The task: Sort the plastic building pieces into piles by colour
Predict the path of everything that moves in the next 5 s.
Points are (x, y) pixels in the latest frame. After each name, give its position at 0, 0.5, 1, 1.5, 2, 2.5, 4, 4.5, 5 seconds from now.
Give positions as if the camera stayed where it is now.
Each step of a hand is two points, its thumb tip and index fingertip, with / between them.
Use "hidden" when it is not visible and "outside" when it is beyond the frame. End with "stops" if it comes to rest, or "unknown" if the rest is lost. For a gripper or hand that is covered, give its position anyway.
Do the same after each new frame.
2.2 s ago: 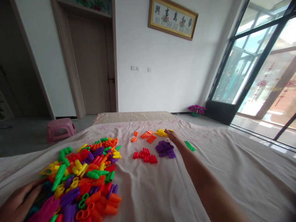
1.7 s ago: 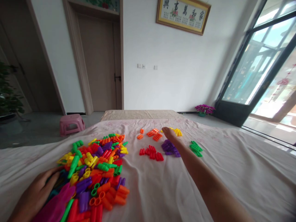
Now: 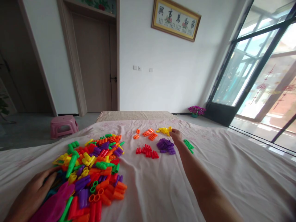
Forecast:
yellow plastic piece: hidden hidden hidden (127, 148) (106, 167) (115, 159) (141, 140) (169, 130) hidden
right hand: (170, 132)/(169, 133) (149, 136)/(146, 134) (121, 153)/(122, 151) (132, 150)/(129, 149) (115, 166)/(109, 165) (119, 161)/(115, 159) (143, 142)/(143, 141) (169, 130)/(170, 127) (154, 135)/(151, 132)

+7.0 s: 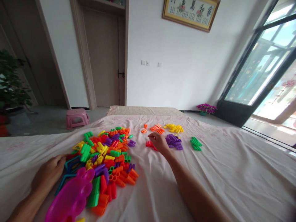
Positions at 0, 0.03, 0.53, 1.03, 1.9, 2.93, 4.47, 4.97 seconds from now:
red plastic piece: hidden hidden hidden (130, 151) (133, 156) (135, 151) hidden hidden
green plastic piece: (128, 158) (128, 158) (128, 159) (132, 159) (139, 161) (141, 156) (171, 134) (196, 146)
right hand: (151, 139)/(148, 138) (149, 140)/(146, 139) (129, 163)/(124, 158) (137, 152)/(134, 156) (141, 156)/(133, 155) (140, 153)/(135, 151) (171, 133)/(168, 129) (202, 146)/(201, 140)

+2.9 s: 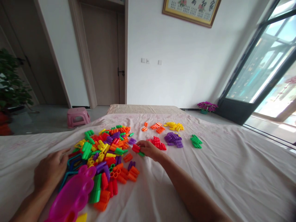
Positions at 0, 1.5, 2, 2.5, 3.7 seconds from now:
green plastic piece: (142, 154) (172, 132) (196, 143) (200, 146) (200, 146)
green plastic piece: (120, 151) (120, 151) (120, 151) (120, 151) (137, 140)
right hand: (140, 151)/(135, 149) (171, 131)/(169, 127) (203, 144)/(202, 138) (147, 143)/(144, 142) (139, 138)/(138, 142)

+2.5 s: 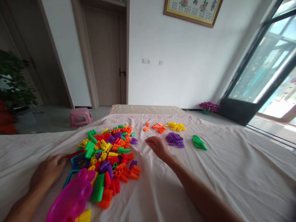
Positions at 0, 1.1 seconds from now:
green plastic piece: (123, 150) (138, 139)
right hand: (149, 143)/(146, 142) (141, 137)/(140, 142)

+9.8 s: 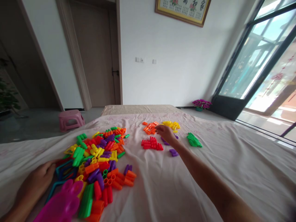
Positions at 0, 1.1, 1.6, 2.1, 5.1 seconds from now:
purple plastic piece: (128, 169) (134, 152) hidden hidden hidden
right hand: (157, 131)/(155, 129) (136, 154)/(135, 151) (170, 134)/(169, 135) (144, 148)/(140, 148) (134, 179)/(129, 172)

